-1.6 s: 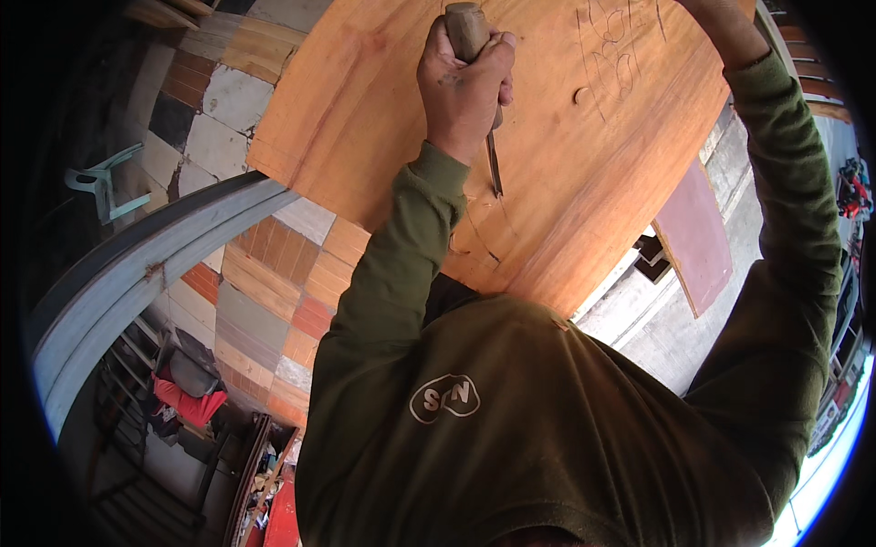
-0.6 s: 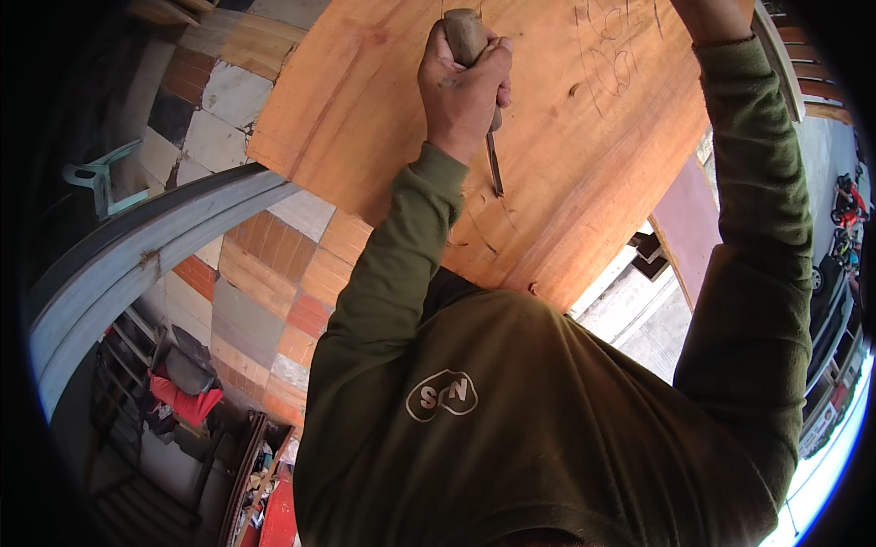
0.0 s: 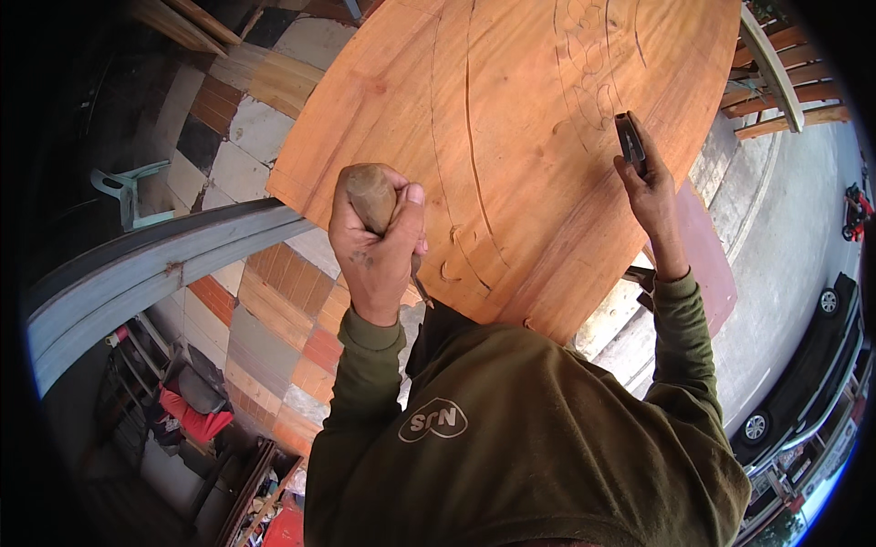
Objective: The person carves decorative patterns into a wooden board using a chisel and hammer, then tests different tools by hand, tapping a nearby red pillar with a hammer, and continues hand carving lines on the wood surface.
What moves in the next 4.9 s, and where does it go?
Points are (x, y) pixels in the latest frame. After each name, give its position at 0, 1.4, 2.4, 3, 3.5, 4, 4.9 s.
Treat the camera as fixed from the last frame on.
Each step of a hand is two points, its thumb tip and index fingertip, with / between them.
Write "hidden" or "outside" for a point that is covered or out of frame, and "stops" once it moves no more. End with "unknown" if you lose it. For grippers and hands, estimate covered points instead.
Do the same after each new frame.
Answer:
wooden-handled chisel: (394, 243) (458, 347) (460, 295) (451, 296) (445, 288) (437, 211) (469, 157)
claw hammer: (632, 145) (600, 166) (643, 141) (625, 144) (582, 179) (611, 187) hidden
left hand: (410, 184)/(399, 187) (478, 339)/(466, 305) (480, 256)/(452, 223) (438, 248)/(407, 219) (421, 224)/(408, 197) (394, 124)/(414, 107) (465, 73)/(462, 88)
right hand: (620, 160)/(631, 121) (581, 188)/(608, 146) (624, 130)/(637, 99) (647, 141)/(610, 144) (589, 192)/(567, 166) (584, 217)/(587, 151) outside

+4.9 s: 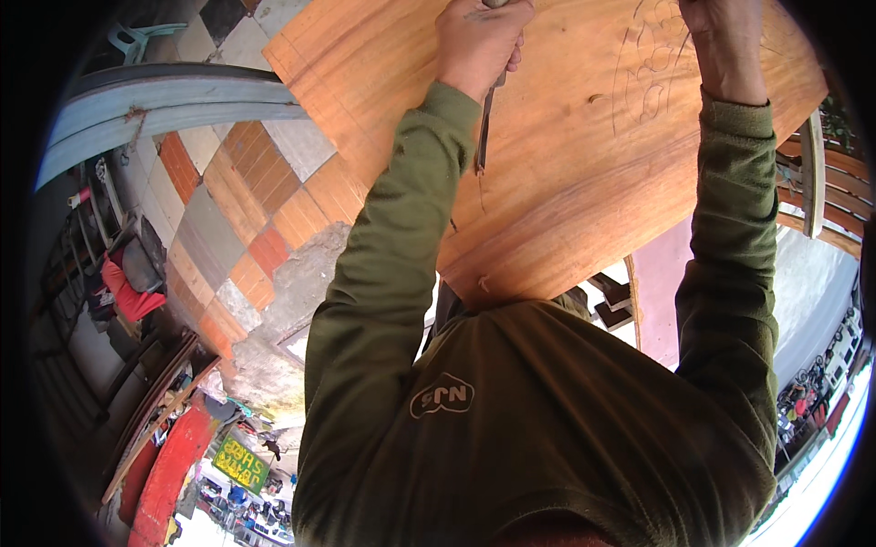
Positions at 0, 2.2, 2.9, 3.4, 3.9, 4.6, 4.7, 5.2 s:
wooden-handled chisel: (491, 85) (486, 106) (483, 114) (481, 116) (473, 124) (458, 135) (456, 159) (378, 211)
claw hammer: hidden hidden hidden hidden hidden hidden (478, 24) (614, 143)
left hand: (526, 3)/(516, 15) (519, 23)/(506, 29) (504, 27)/(495, 32) (494, 27)/(486, 31) (481, 36)/(475, 33) (456, 47)/(448, 37) (452, 59)/(449, 54) (402, 202)/(382, 167)

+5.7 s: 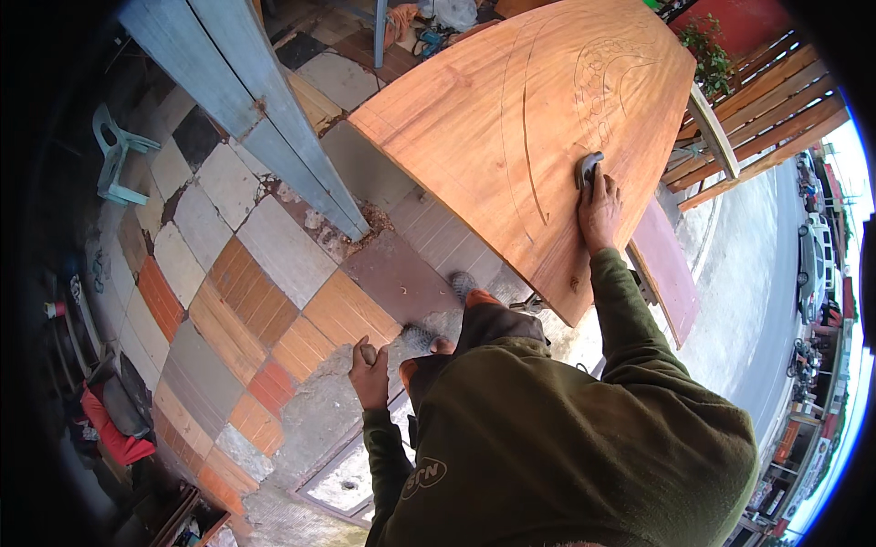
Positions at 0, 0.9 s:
wooden-handled chisel: (370, 357) (270, 265)
claw hammer: (589, 171) (592, 190)
left hand: (382, 352)/(368, 341) (279, 265)/(273, 269)
right hand: (584, 183)/(597, 166) (586, 195)/(601, 197)

